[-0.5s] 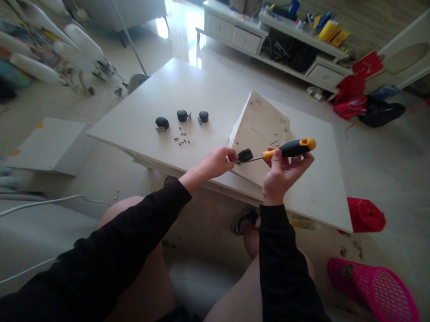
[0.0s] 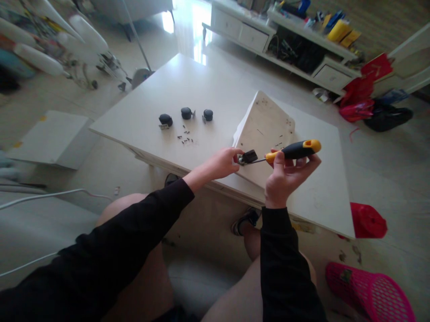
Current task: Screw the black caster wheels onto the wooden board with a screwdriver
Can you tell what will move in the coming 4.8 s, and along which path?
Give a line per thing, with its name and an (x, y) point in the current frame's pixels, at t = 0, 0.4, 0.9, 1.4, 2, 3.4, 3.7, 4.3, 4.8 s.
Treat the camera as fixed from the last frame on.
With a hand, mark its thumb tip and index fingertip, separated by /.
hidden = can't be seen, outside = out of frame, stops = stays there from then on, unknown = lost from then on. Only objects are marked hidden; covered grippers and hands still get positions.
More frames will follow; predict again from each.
yellow and black screwdriver: (288, 153) (285, 154) (282, 154) (281, 154) (283, 154) (276, 149) (278, 150) (282, 145) (280, 138)
left hand: (236, 167)/(245, 157) (237, 165)/(244, 163) (237, 164)/(241, 165) (237, 164)/(241, 164) (237, 164)/(242, 164) (252, 158)/(259, 158) (259, 161)/(261, 166) (261, 162)/(261, 162) (263, 161)/(257, 159)
right hand: (277, 153)/(301, 152) (274, 155)/(297, 153) (271, 157)/(294, 153) (269, 155)/(296, 156) (272, 154)/(298, 155) (270, 156)/(283, 143) (268, 157)/(290, 139) (269, 147)/(289, 142) (270, 147)/(285, 140)

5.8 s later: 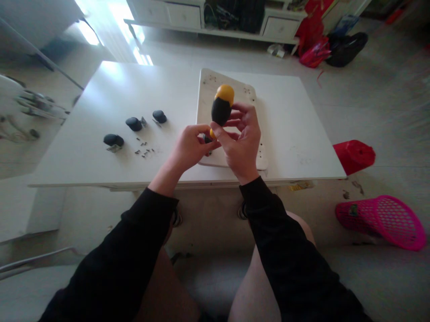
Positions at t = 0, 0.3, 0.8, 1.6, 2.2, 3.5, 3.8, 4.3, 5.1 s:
yellow and black screwdriver: (220, 113) (227, 118) (226, 114) (228, 112) (261, 121) (265, 123) (269, 123) (270, 125) (285, 114)
left hand: (221, 143)/(217, 143) (221, 141)/(217, 145) (221, 141)/(218, 145) (221, 143)/(220, 143) (216, 153)/(211, 149) (211, 154)/(212, 154) (215, 155)/(216, 155) (140, 143)/(138, 146) (196, 159)/(198, 151)
right hand: (210, 121)/(226, 108) (208, 123)/(225, 111) (210, 120)/(226, 106) (217, 119)/(235, 104) (248, 101)/(257, 99) (256, 107)/(256, 101) (261, 105)/(261, 102) (266, 100)/(272, 115) (296, 100)/(308, 99)

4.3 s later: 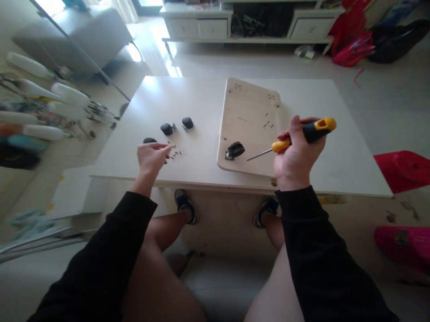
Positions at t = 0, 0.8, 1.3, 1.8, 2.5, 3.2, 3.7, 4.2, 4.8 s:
yellow and black screwdriver: (300, 136) (317, 125) (280, 122) (249, 128) (243, 131) (240, 124) (234, 122) (240, 122) (240, 119)
left hand: (172, 147)/(170, 149) (220, 164)/(221, 156) (234, 174)/(234, 157) (234, 174)/(238, 162) (216, 157)/(219, 153) (224, 141)/(233, 139) (236, 141)/(240, 140) (236, 142)/(238, 141) (236, 141)/(235, 140)
right hand: (298, 112)/(302, 126) (332, 112)/(347, 109) (288, 113)/(303, 106) (245, 126)/(264, 107) (234, 128)/(254, 111) (230, 125)/(249, 103) (225, 131)/(248, 113) (225, 132)/(249, 117) (227, 133)/(245, 116)

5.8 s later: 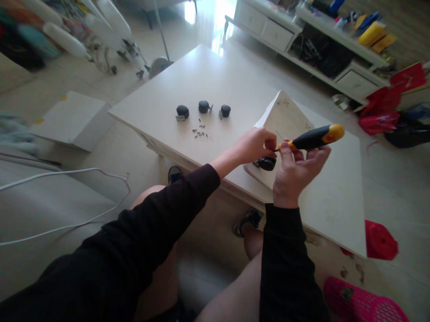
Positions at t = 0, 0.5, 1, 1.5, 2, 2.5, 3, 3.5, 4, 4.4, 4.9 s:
yellow and black screwdriver: (304, 141) (306, 141) (304, 138) (304, 138) (306, 143) (302, 137) (303, 143) (338, 151) (344, 154) (343, 156) (351, 158)
left hand: (273, 155)/(273, 152) (274, 154)/(273, 153) (274, 154)/(273, 153) (273, 155)/(271, 153) (273, 156)/(270, 154) (272, 156)/(268, 152) (270, 158)/(269, 153) (253, 155)/(260, 157) (255, 153)/(258, 155) (210, 127)/(210, 126) (204, 125)/(201, 121)
right hand: (282, 144)/(309, 143) (282, 144)/(311, 142) (283, 142)/(308, 141) (282, 143)/(308, 140) (282, 142)/(309, 143) (281, 143)/(308, 139) (281, 143)/(311, 143) (310, 150)/(359, 152) (314, 151)/(362, 152) (320, 152)/(356, 156) (329, 153)/(361, 158)

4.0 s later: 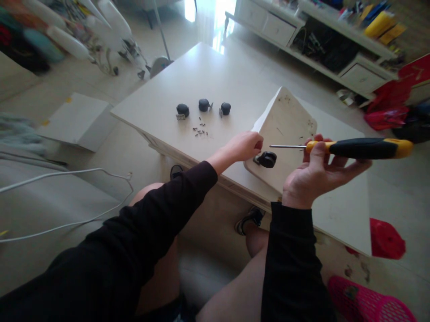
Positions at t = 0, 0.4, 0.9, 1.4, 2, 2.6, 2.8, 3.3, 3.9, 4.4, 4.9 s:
yellow and black screwdriver: (346, 148) (345, 151) (354, 153) (346, 154) (342, 154) (327, 155) (326, 156) (325, 154) (319, 153) stops
left hand: (256, 150)/(259, 152) (210, 125)/(210, 124) (204, 123)/(201, 119) (255, 154)/(259, 147) (258, 166)/(270, 149) (263, 160)/(268, 147) (264, 162)/(271, 147) (263, 164)/(265, 151) (261, 163)/(262, 151) stops
right hand: (315, 147)/(366, 147) (321, 148)/(359, 151) (331, 148)/(364, 153) (328, 153)/(354, 158) (325, 153)/(340, 156) (314, 153)/(328, 154) (313, 153)/(327, 155) (311, 152)/(327, 155) (305, 153)/(321, 153) (302, 154)/(319, 150) (308, 151)/(330, 142)

